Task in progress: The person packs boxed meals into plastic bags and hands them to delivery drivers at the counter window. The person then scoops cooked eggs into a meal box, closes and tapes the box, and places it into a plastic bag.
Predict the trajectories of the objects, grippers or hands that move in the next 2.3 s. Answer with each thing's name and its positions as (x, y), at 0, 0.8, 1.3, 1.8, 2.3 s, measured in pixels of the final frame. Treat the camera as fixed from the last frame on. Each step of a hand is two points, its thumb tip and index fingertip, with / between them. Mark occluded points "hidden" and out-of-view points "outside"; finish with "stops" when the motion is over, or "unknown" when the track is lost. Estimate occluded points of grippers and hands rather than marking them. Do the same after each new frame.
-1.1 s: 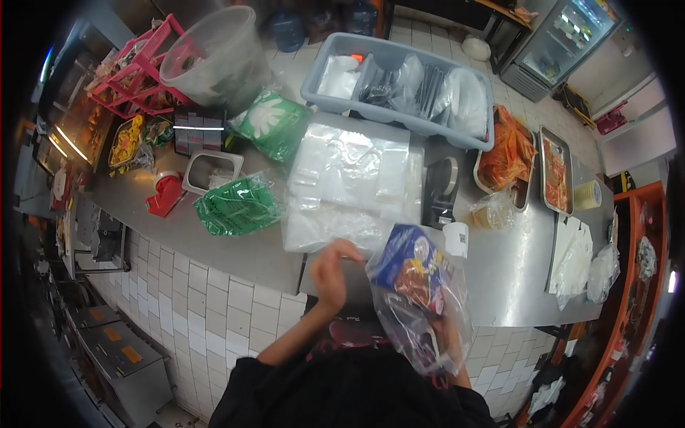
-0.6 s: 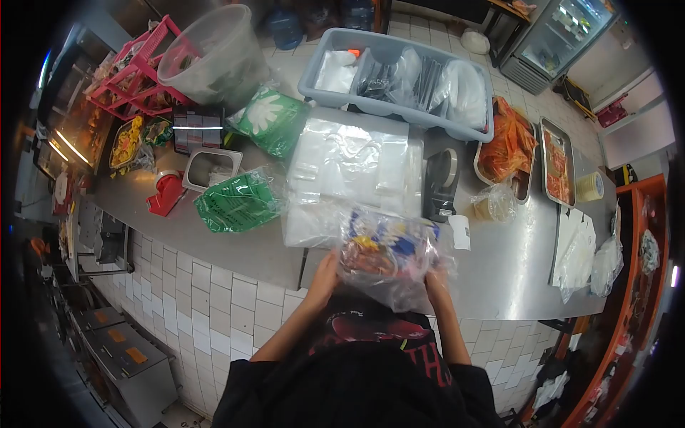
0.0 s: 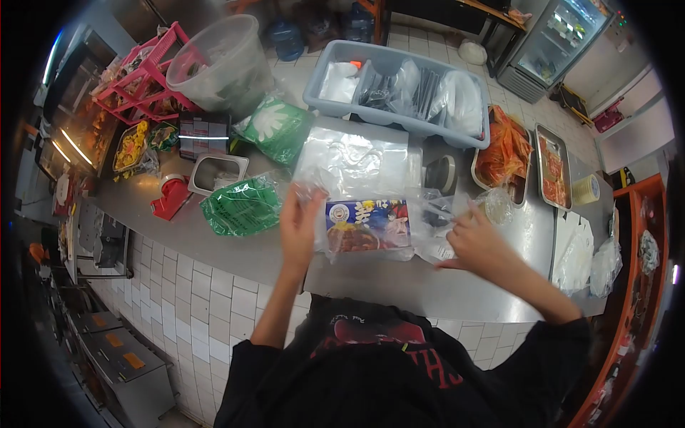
clear plastic carrier bag: (380, 227) (316, 202) (238, 239) (275, 255) (316, 271)
small clear plastic pouch: hidden hidden (340, 83) (356, 24) hidden
left hand: (314, 195)/(314, 184) (265, 208)/(266, 194) (230, 242)/(246, 235) (245, 239)/(256, 225) (303, 258)/(294, 238)
right hand: (438, 262)/(451, 239) (352, 86)/(354, 83) (330, 83)/(336, 79) (365, 8)/(374, 9) (380, 274)/(371, 268)

